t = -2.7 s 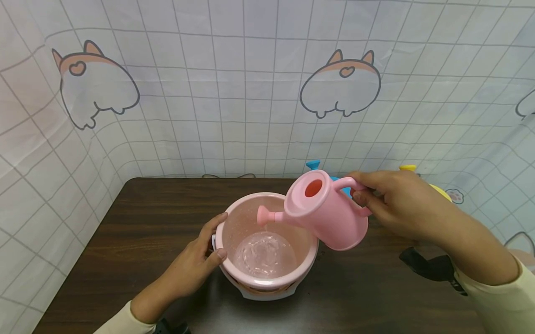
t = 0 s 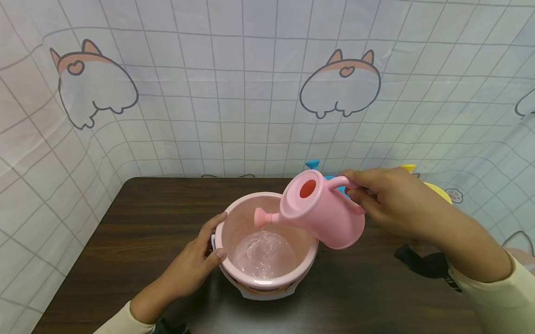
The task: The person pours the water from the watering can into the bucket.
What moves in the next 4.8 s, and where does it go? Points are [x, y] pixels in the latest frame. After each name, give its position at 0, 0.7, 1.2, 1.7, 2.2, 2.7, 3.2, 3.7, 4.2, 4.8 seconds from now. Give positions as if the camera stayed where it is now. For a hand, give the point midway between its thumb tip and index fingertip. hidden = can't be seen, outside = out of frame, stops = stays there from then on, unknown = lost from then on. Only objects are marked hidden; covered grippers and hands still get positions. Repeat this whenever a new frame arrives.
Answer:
right hand: [346, 193] [343, 193] [342, 193] [340, 192] [338, 191] [340, 191] [341, 191] [335, 190] [334, 191] [325, 187]

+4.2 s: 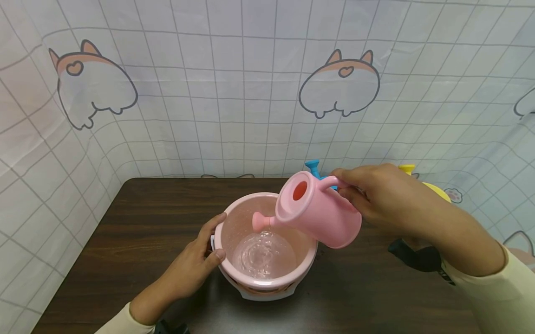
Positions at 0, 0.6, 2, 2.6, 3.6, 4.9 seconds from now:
pink watering can: [318, 211] [317, 211] [314, 210] [312, 211] [309, 213] [302, 216]
right hand: [333, 191] [325, 187] [322, 185] [320, 186] [312, 185] [294, 184]

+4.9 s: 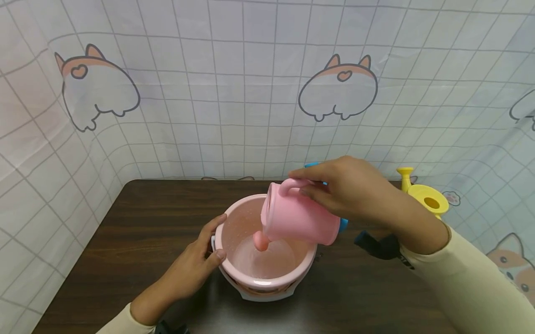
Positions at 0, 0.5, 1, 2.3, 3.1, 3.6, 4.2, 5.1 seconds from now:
pink watering can: [301, 216] [299, 217] [299, 216] [310, 214] [332, 216] [346, 223] [369, 213] [385, 193]
right hand: [293, 185] [290, 186] [291, 186] [314, 183] [358, 198] [378, 215] [397, 217] [407, 208]

